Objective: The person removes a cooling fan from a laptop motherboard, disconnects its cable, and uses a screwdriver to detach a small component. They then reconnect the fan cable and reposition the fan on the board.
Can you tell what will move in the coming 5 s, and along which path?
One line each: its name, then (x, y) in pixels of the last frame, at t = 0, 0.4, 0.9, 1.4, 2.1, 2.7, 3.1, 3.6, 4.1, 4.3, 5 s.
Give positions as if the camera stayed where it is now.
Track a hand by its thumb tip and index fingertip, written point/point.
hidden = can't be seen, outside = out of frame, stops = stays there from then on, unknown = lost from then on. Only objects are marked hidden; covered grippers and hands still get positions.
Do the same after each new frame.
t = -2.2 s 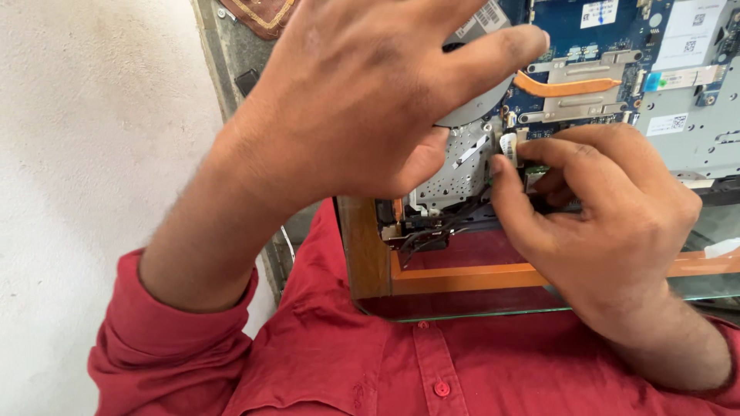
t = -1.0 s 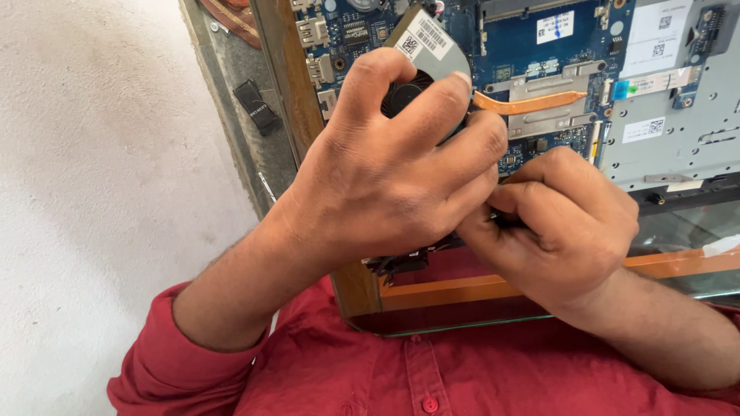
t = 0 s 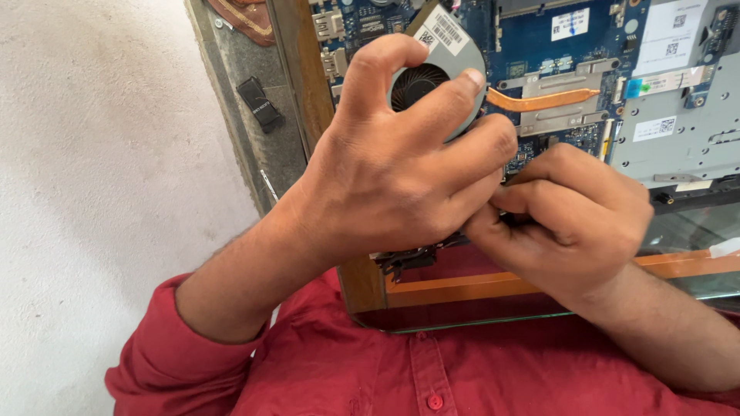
silver cooling fan: (432, 79) (448, 82) (448, 82) hidden hidden hidden hidden hidden hidden hidden hidden
black display cable with labelled flat connector: (502, 215) (479, 210) (393, 322) (349, 259) (335, 308) (353, 233) stops
left hand: (466, 163)/(468, 154) (444, 279)/(421, 216) (399, 321)/(378, 292) (382, 282)/(372, 279) (371, 282)/(358, 289) (401, 318)/(364, 306) (380, 290)/(369, 296) (371, 277)/(361, 279) (368, 270)/(357, 257) (371, 269)/(342, 255) (379, 296)/(375, 286)
right hand: (476, 190)/(503, 196) (513, 214)/(532, 206) (437, 348)/(434, 339) (433, 265)/(423, 253) (442, 283)/(405, 271) (432, 283)/(422, 293) (431, 264)/(406, 261) (429, 293)/(415, 292) (426, 286)/(417, 280) (424, 287)/(412, 281) (581, 191)/(581, 171)

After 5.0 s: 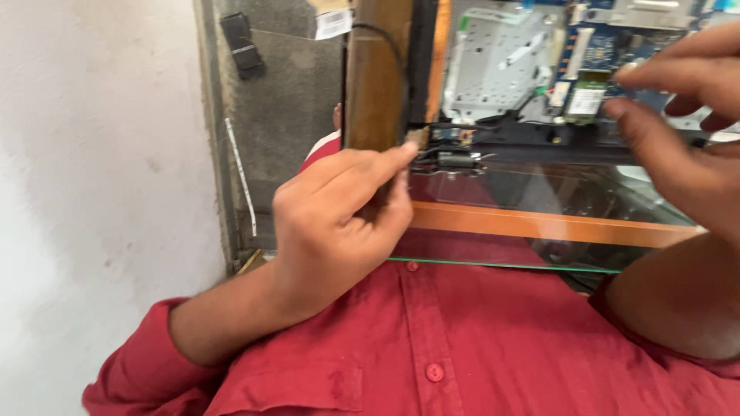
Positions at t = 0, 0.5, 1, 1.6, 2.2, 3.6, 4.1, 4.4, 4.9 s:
black display cable with labelled flat connector: (400, 58) (400, 58) (400, 58) (400, 58) (400, 58) (400, 58) (400, 58) (386, 70) outside
thin antenna wire with white tip: (516, 113) (513, 114) (509, 153) (389, 131) (392, 235) (376, 241) (373, 238) (370, 244) (479, 175)
left hand: (399, 173)/(407, 146) (400, 175)/(413, 155) (401, 167)/(414, 142) (412, 160)/(394, 155) (392, 178)/(392, 167) (393, 181)/(390, 172) (394, 163)/(394, 155) (384, 160)/(397, 148) (445, 165)/(454, 123)
right hand: (622, 113)/(632, 85) (555, 121)/(566, 108) (602, 155)/(613, 136) (461, 135)/(453, 96) (436, 228)/(458, 205) (463, 184)/(464, 167) (466, 182)/(468, 175) (463, 170)/(471, 154) (460, 174)/(486, 142)

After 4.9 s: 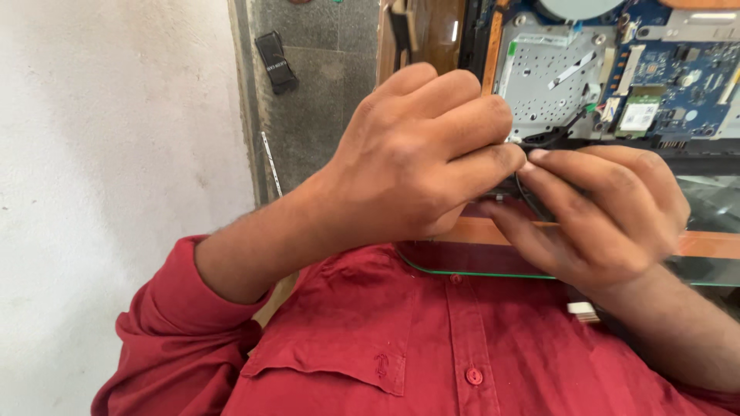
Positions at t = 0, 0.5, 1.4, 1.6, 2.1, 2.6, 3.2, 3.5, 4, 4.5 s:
black display cable with labelled flat connector: (407, 55) (448, 73) (454, 1) (460, 85) (486, 90) (513, 90) (579, 113) (575, 144) (570, 138) (556, 130)
thin antenna wire with white tip: (526, 199) (534, 149) (633, 151) (544, 128) (578, 122) (606, 121) hidden hidden hidden hidden
left hand: (494, 188)/(502, 154) (472, 177)/(497, 156) (502, 146)/(474, 136) (499, 171)/(481, 158) (503, 161)/(508, 142) (527, 171)/(522, 148) (512, 170)/(527, 152) (509, 166)/(522, 154) (516, 165)/(514, 151) (516, 161)/(509, 139)
right hand: (504, 191)/(529, 164) (551, 161)/(548, 139) (562, 119)/(575, 104) (567, 125)/(579, 111) (584, 140)/(616, 107) (584, 137)/(531, 110) (600, 143)/(567, 128) (617, 167)/(589, 142) (601, 164)/(575, 139) (578, 152)/(565, 129)

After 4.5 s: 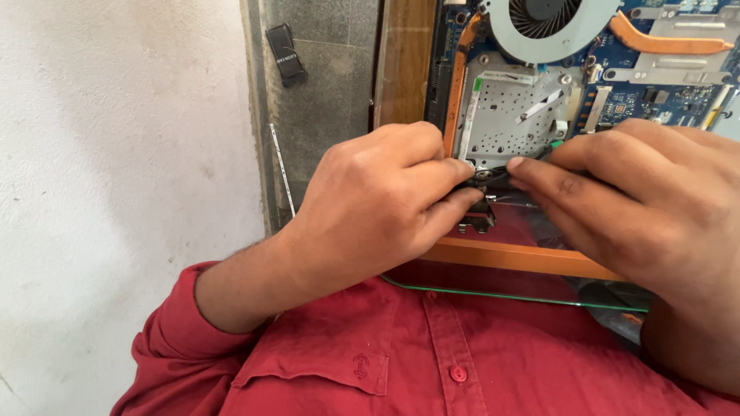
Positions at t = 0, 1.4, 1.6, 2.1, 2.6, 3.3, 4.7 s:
black display cable with labelled flat connector: (504, 171) (491, 178) (490, 177) (488, 179) (496, 172) (490, 169) (483, 166)
metal hinge bracket: (476, 216) (476, 216) (476, 216) (476, 216) (480, 197) (480, 199) (476, 193)
left hand: (470, 195)/(464, 174) (462, 182)/(485, 162) (413, 335)/(432, 318) (469, 358)/(455, 358) (473, 202)/(461, 171) (459, 198)/(467, 174) (466, 188)/(458, 165)
right hand: (535, 186)/(520, 166) (508, 184)/(510, 175) (510, 185)/(513, 178) (502, 181)/(507, 165) (498, 172)/(516, 166) (508, 178)/(503, 163) (502, 175)/(494, 154)

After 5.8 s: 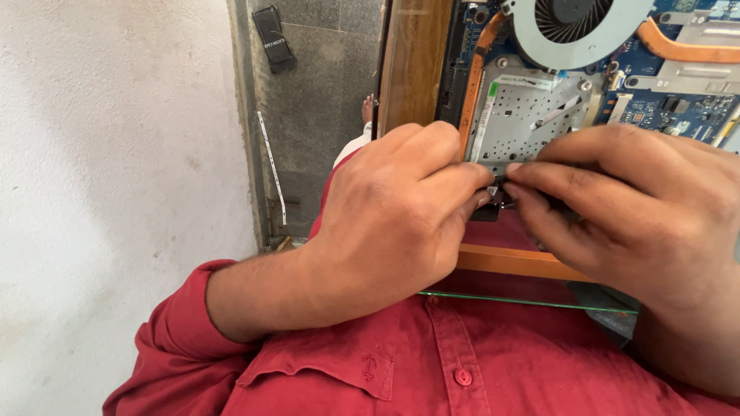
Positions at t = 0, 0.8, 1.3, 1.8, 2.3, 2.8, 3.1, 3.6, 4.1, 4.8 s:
black display cable with labelled flat connector: (501, 180) (499, 180) (501, 182) (497, 184) (495, 181) (497, 175) (497, 170) (489, 170) (486, 175) (476, 193)
metal hinge bracket: (489, 201) (489, 202) (490, 203) (482, 203) (475, 215) (480, 210) (477, 206) (475, 206) (470, 214) (462, 232)
opened laptop with blue motherboard: (688, 69) (688, 69) (688, 69) (688, 69) (638, 118) (545, 148) (538, 149) (511, 141) (510, 134) (633, 136)
left hand: (476, 198)/(482, 181) (474, 199)/(483, 183) (475, 197)/(475, 197) (452, 198)/(474, 195) (461, 202)/(464, 198) (439, 249)/(457, 222) (440, 238)/(460, 218) (451, 231)/(464, 207) (454, 241)/(458, 220) (442, 254)/(450, 230)
right hand: (517, 179)/(521, 164) (513, 190)/(530, 176) (526, 201)/(525, 186) (513, 211)/(507, 190) (499, 201)/(505, 195) (504, 222)/(501, 192) (511, 215)/(501, 188) (505, 201)/(501, 192) (506, 202)/(498, 198) (502, 238)/(490, 232)

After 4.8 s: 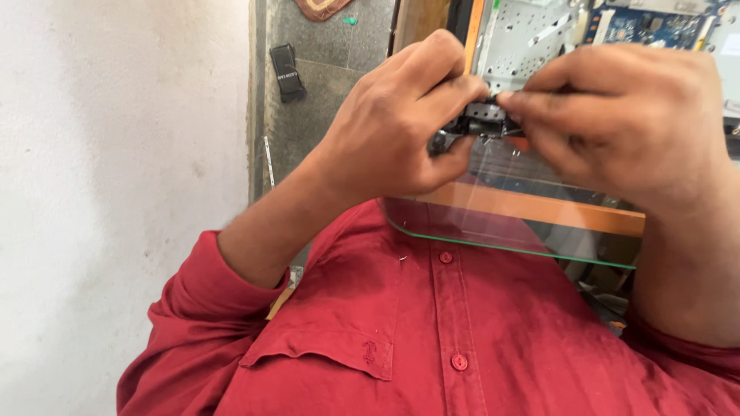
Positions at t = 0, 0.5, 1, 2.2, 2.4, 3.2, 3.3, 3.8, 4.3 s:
silver cooling fan: outside outside outside (532, 29) (525, 31) (532, 17) (533, 13) stops
black display cable with labelled flat connector: (495, 101) (565, 122) stops
opened laptop with blue motherboard: (642, 25) (604, 66) stops
left hand: (466, 139)/(479, 88) (475, 102)/(476, 89) (473, 98)/(479, 81) (474, 95)/(488, 81) (476, 94)/(485, 78) (471, 93)/(491, 61) (473, 90)/(490, 56) (482, 81)/(470, 75) (480, 83)/(479, 66)
right hand: (525, 121)/(515, 106) (548, 96)/(566, 13) (559, 13)/outside (552, 90)/outside (545, 88)/outside (558, 101)/outside (555, 89)/outside (558, 94)/outside (557, 92)/outside

